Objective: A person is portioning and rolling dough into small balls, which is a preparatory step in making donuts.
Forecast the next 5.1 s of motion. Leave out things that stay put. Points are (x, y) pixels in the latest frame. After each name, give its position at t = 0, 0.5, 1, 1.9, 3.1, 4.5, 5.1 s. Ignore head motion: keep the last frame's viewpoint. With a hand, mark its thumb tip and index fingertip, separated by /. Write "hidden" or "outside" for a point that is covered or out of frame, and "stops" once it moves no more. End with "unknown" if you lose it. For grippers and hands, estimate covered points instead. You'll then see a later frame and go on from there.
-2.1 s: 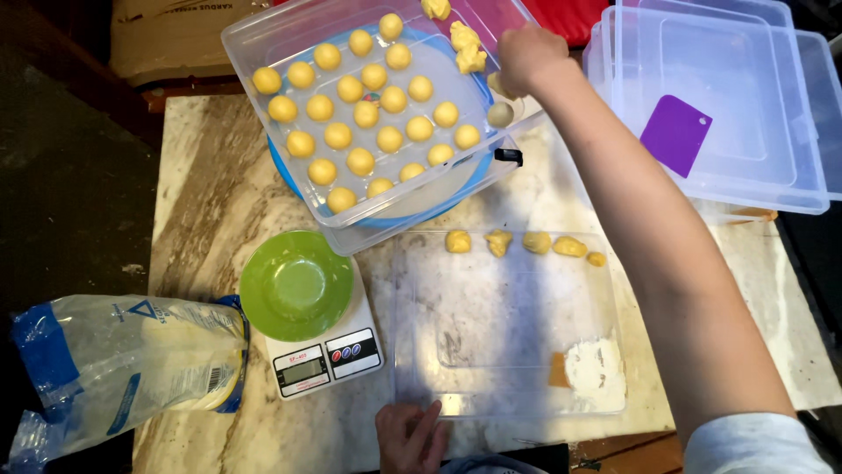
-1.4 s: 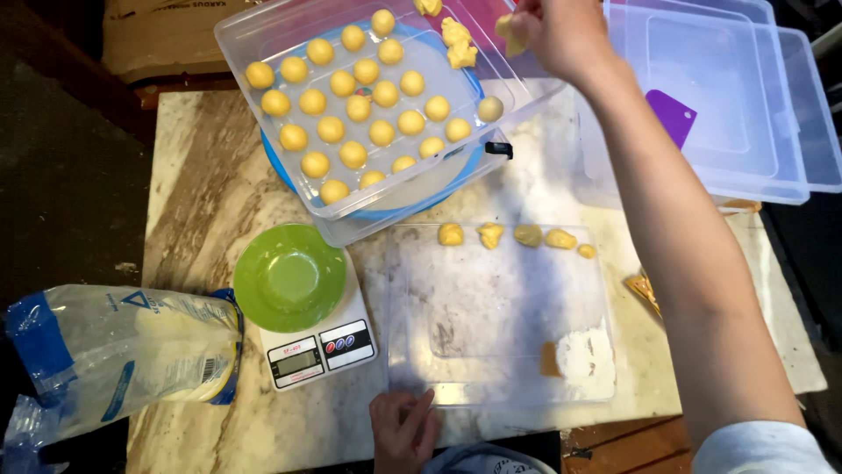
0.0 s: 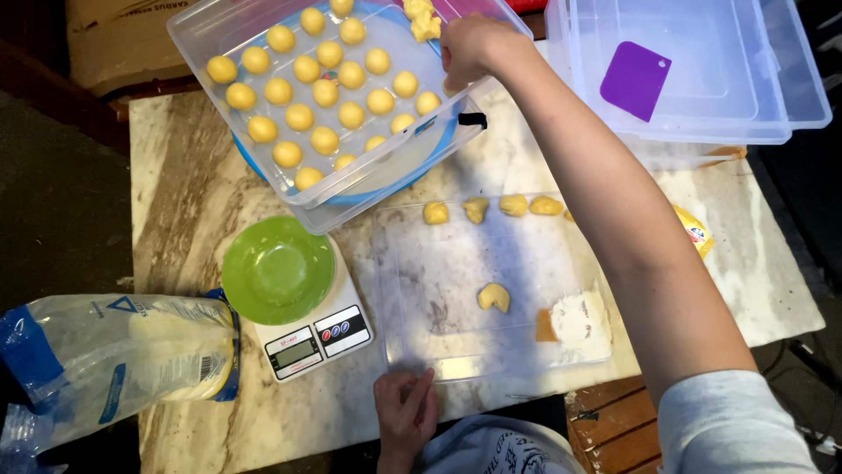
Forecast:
yellow dough piece: (493, 296) (493, 296) (493, 296) (493, 296) (488, 291) (459, 309) (461, 309)
left hand: (431, 387)/(431, 373) (430, 386)/(431, 373) (430, 386)/(431, 373) (401, 221)/(406, 211) (414, 203)/(411, 203) stops
right hand: (453, 88)/(450, 72) (446, 94)/(443, 64) (449, 96)/(449, 78) (501, 300)/(501, 260) (461, 291)/(463, 294) (437, 306)/(439, 306) (443, 304)/(444, 303)

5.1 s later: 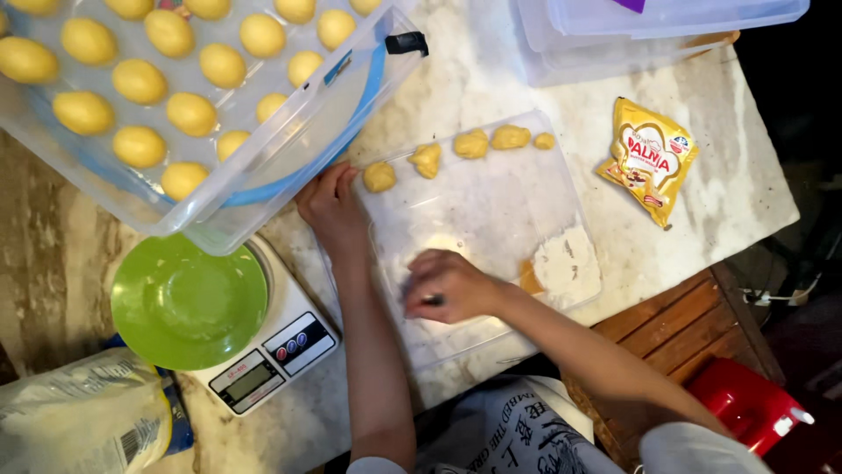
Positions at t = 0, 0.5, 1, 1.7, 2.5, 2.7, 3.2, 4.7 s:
yellow dough piece: (432, 292) (418, 237) (458, 260) (430, 235) (451, 282) (413, 261) (447, 246) (439, 229)
right hand: (409, 294)/(410, 289) (400, 249)/(401, 238) (425, 273)/(422, 270) (406, 252)/(411, 247) (420, 293)/(427, 289) (397, 268)/(401, 267) (424, 264)/(416, 263) (414, 248)/(413, 248)

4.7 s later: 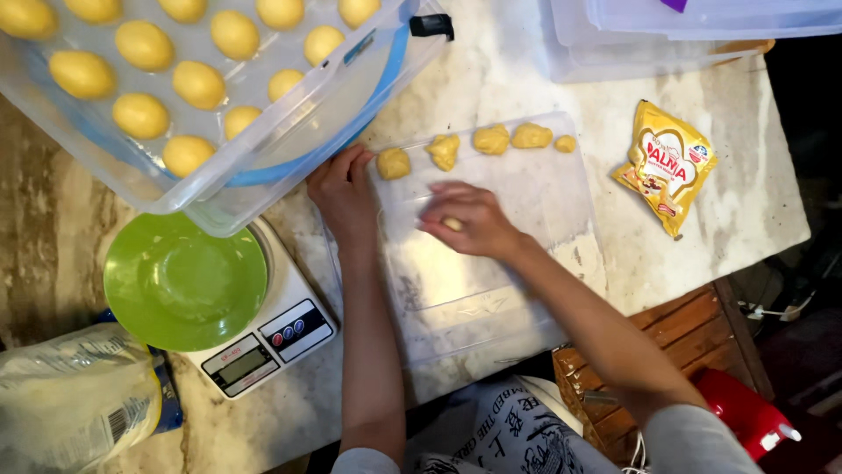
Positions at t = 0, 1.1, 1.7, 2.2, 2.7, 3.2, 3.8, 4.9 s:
yellow dough piece: (453, 224) (471, 289) (499, 411) (545, 473) outside outside outside outside
left hand: (368, 150)/(362, 148) (394, 222)/(384, 207) (505, 421)/(478, 345) outside/(523, 402) outside/(549, 415) outside/(551, 441) outside/(559, 469) outside/(580, 432)
right hand: (424, 242)/(423, 242) (457, 304)/(474, 279) (533, 455)/(536, 433) outside outside outside outside outside

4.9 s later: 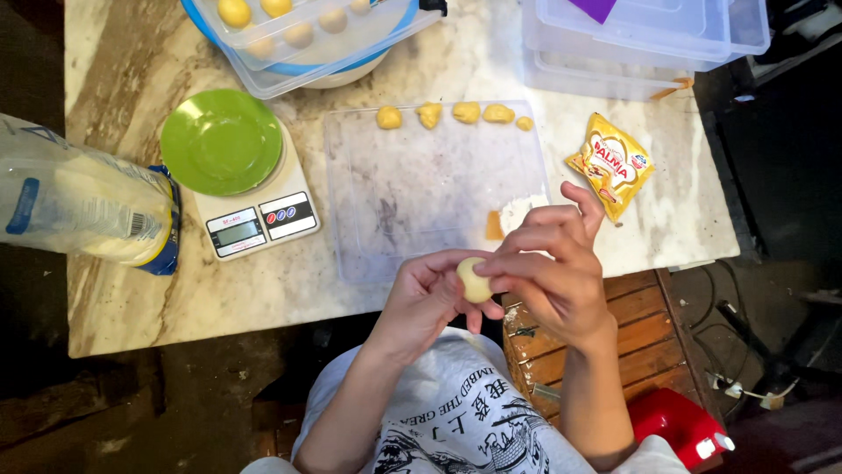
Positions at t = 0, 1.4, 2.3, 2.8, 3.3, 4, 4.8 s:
yellow dough piece: (475, 279) (538, 226) (538, 83) outside outside stops
left hand: (460, 275)/(493, 259) (462, 280)/(459, 268) (403, 280)/(399, 268) (386, 281)/(376, 264) (385, 283)/(378, 268) (382, 281)/(377, 267) (362, 166)/(353, 142)
right hand: (491, 280)/(484, 269) (537, 235)/(535, 219) (551, 92)/(542, 75) outside outside outside outside

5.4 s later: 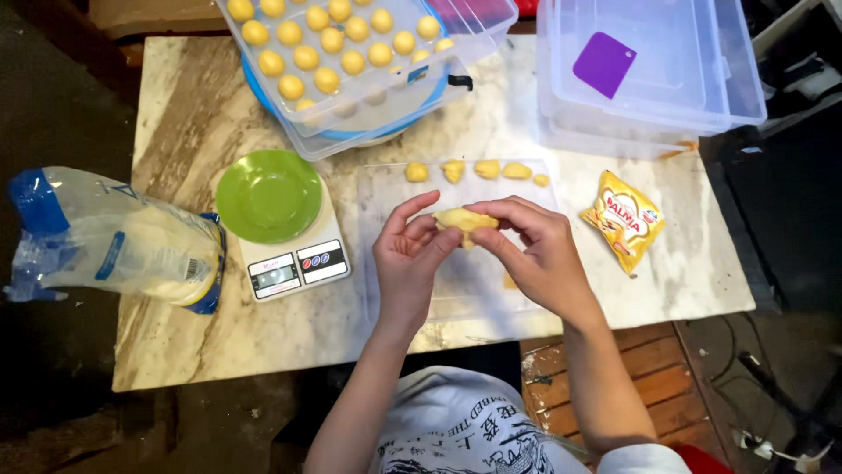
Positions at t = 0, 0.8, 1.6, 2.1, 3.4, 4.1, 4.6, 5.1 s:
yellow dough piece: (464, 222) (474, 258) (478, 263) (486, 265) (482, 269) (460, 258) (457, 244) (454, 232)
left hand: (459, 231)/(432, 194) (478, 271)/(443, 236) (473, 274)/(443, 236) (486, 284)/(425, 215) (482, 285)/(461, 246) (444, 251)/(444, 244) (405, 164)/(405, 161) (409, 162)/(403, 169)
right hand: (472, 232)/(469, 204) (498, 263)/(502, 264) (498, 268)/(498, 247) (488, 272)/(492, 239) (489, 283)/(519, 227) (453, 257)/(458, 237) (443, 251)/(449, 214) (453, 252)/(466, 217)

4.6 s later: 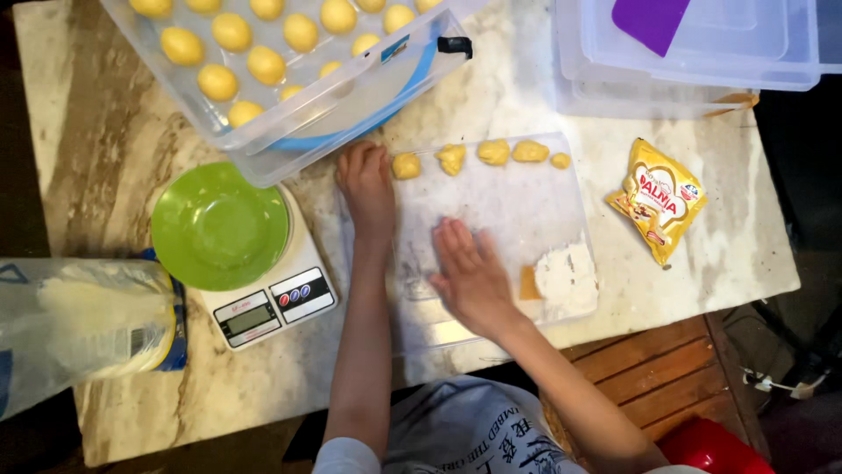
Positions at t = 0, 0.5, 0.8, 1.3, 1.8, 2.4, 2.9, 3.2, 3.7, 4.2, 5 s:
yellow dough piece: (458, 258) (453, 239) (453, 239) (427, 276) (439, 228) (439, 222) (461, 265) (459, 266) (424, 252) (465, 220) (441, 278)
left hand: (386, 155)/(386, 151) (390, 154)/(384, 160) (394, 152)/(385, 157) (396, 147)/(386, 151) stops
right hand: (441, 265)/(446, 220) (454, 266)/(466, 219) (454, 224)/(466, 203) (412, 271)/(414, 266) (421, 230)/(426, 228) (420, 230)/(425, 226) (428, 261)/(428, 262) (427, 262)/(429, 262) (406, 251)/(409, 249) (437, 233)/(437, 230) (416, 274)/(421, 274)

